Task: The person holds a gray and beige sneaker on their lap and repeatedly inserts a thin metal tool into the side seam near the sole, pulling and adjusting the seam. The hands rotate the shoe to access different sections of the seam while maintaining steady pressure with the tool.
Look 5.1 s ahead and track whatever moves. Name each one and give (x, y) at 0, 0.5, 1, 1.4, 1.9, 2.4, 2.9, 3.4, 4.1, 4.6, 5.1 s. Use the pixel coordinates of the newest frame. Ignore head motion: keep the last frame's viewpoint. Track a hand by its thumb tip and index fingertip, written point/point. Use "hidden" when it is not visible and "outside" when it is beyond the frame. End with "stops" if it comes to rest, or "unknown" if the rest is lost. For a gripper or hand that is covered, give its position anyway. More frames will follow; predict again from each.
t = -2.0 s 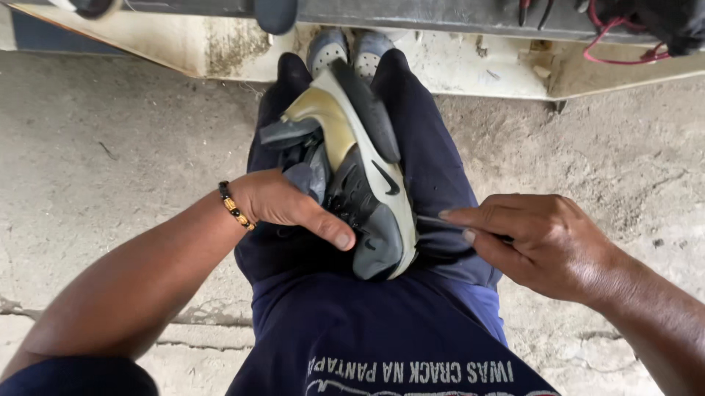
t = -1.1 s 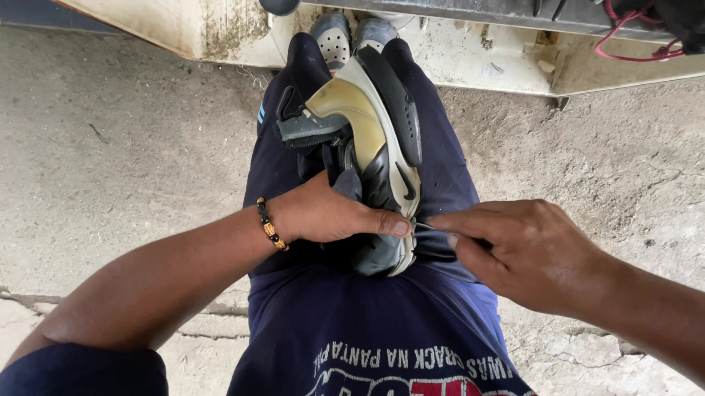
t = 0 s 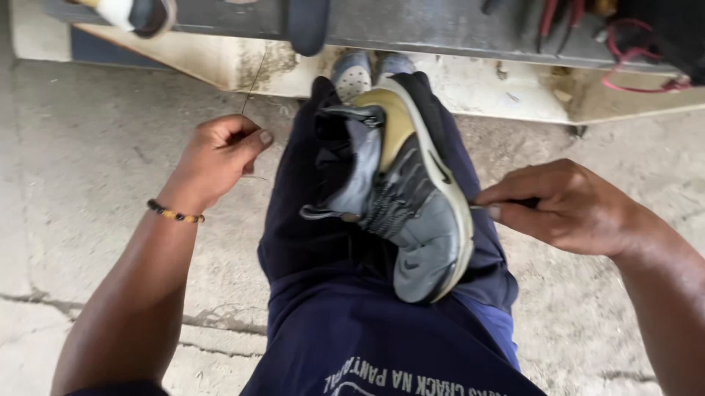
gray and beige sneaker: (402, 189) (399, 185) (392, 186) (386, 196) (387, 199) (390, 191) (386, 191) (379, 185) stops
thin metal stitching awl: (487, 206) (484, 207) (476, 213) (474, 223) (474, 232) (506, 221) (580, 243) (455, 208) (475, 209) (468, 201) (460, 194)
thin dark thread: (247, 101) hidden hidden hidden (284, 94) (398, 163) (524, 237) (203, 138) (250, 187) (261, 155) (219, 153)
left hand: (270, 138)/(264, 149) (277, 169)/(286, 163) (334, 141)/(353, 148) (346, 201)/(361, 201) (358, 232)/(381, 222) (374, 204)/(377, 183) (335, 166)/(320, 161) (276, 174)/(249, 187) (237, 180)/(237, 189) (309, 206)/(309, 205) (285, 176)/(258, 192)
right hand: (495, 215)/(474, 200) (491, 218)/(473, 202) (482, 221)/(465, 204) (480, 231)/(468, 214) (487, 230)/(481, 230) (475, 232)/(530, 242) (583, 252)/(553, 282) (429, 242)/(446, 234) (497, 218)/(480, 208) (661, 216)/(667, 235) (413, 227)/(467, 226)

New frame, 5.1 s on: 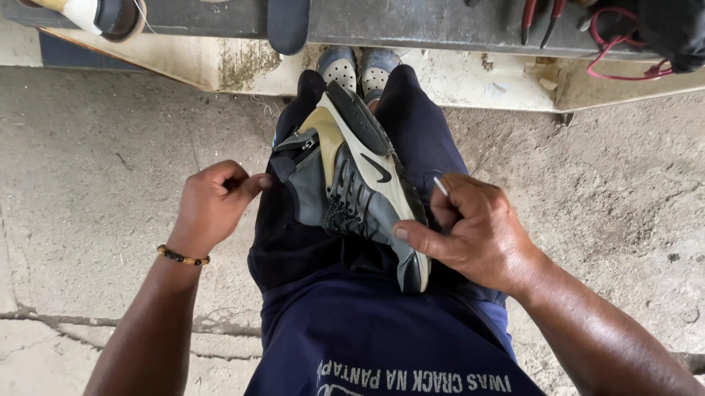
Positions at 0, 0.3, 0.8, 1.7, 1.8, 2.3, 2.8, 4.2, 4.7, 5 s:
gray and beige sneaker: (359, 187) (362, 186) (366, 183) (354, 189) (354, 190) (360, 192) (371, 193) (382, 192) (369, 194) (363, 196)
thin metal stitching awl: (445, 192) (450, 185) (453, 212) (429, 238) (428, 239) (447, 244) (447, 254) (466, 207) (452, 206) (446, 210)
thin dark thread: (196, 161) (281, 173) (456, 198) (456, 198) (456, 198) (456, 198) (456, 198) hidden (283, 166) hidden
left hand: (268, 180)/(241, 199) (258, 170)/(259, 189) (348, 217)/(372, 184) (369, 232)/(373, 173) (370, 232)/(375, 177) (339, 252)/(353, 250) (402, 243)/(421, 217) (251, 164)/(245, 147) (223, 149)/(238, 147) (299, 180)/(319, 183)
right hand: (399, 228)/(453, 225) (413, 224)/(449, 221) (447, 228)/(444, 222) (452, 259)/(432, 230) (451, 258)/(430, 231) (484, 261)/(451, 239) (474, 265)/(448, 248) (475, 214)/(453, 203) (461, 214)/(441, 198) (455, 215)/(437, 203)

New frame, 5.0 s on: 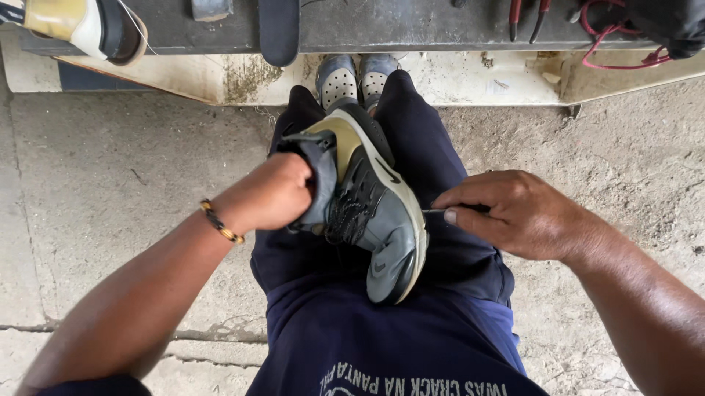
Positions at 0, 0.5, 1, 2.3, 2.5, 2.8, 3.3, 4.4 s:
gray and beige sneaker: (363, 200) (359, 193) (362, 200) (359, 213) (361, 208) (348, 206) (352, 215) (352, 212)
thin metal stitching awl: (444, 210) (446, 214) (451, 196) (451, 202) (463, 193) (520, 196) (429, 216) hidden
thin dark thread: hidden hidden hidden (258, 121) (256, 130) (253, 145) (248, 178) (264, 160)
left hand: (298, 187)/(318, 189) (333, 206)/(352, 190) (327, 189)/(346, 180) (300, 189)/(291, 189) (301, 180)/(287, 184) (282, 187)/(264, 199) (233, 177)/(193, 200) (280, 212)/(281, 214)
right hand: (453, 216)/(434, 204) (450, 217)/(435, 207) (450, 198)/(437, 197) (433, 218)/(474, 216) (438, 222)/(473, 219) (502, 215)/(492, 243) (418, 253)/(427, 233) (642, 201)/(633, 204)

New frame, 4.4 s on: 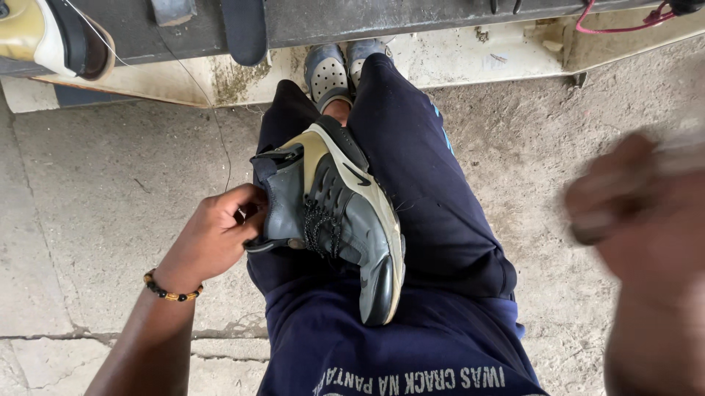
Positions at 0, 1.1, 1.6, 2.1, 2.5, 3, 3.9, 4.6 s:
gray and beige sneaker: (339, 211) (345, 205) (343, 187) (339, 199) (334, 201) (338, 205) (345, 205) (346, 202)
thin metal stitching awl: hidden (437, 208) (437, 230) (466, 222) (412, 238) (414, 239) (417, 251) (420, 231)
thin dark thread: (228, 171) hidden hidden (423, 189) (423, 189) (423, 189) hidden hidden
left hand: (265, 217)/(266, 219) (273, 171)/(292, 203) (334, 233)/(357, 195) (318, 237)/(334, 229) (333, 234)/(343, 226) (350, 239)/(374, 225) (388, 262)/(413, 262) (334, 237)/(357, 221)
right hand: (635, 186)/(625, 189) (403, 243)/(412, 213) (405, 258)/(411, 221) (479, 251)/(452, 218) (437, 260)/(412, 230) (441, 258)/(413, 232) (449, 262)/(418, 245) (429, 240)/(410, 226)

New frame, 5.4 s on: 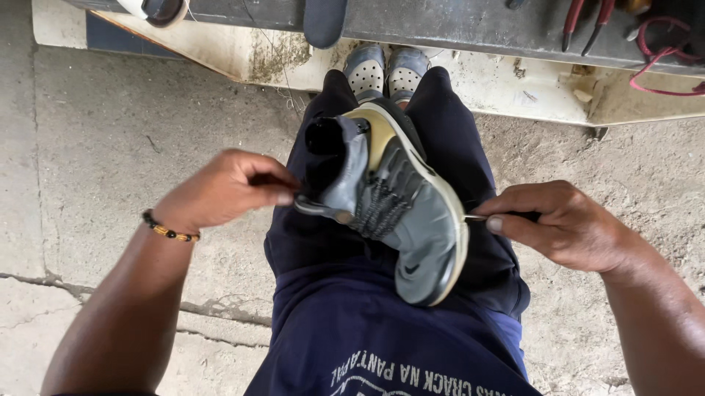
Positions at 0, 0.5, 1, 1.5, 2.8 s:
gray and beige sneaker: (397, 198) (398, 198) (392, 199) (405, 196) (401, 215)
left hand: (291, 200)/(301, 190) (265, 141)/(266, 125) (234, 168)/(256, 162) (330, 169)/(336, 172) (373, 205)/(385, 209)

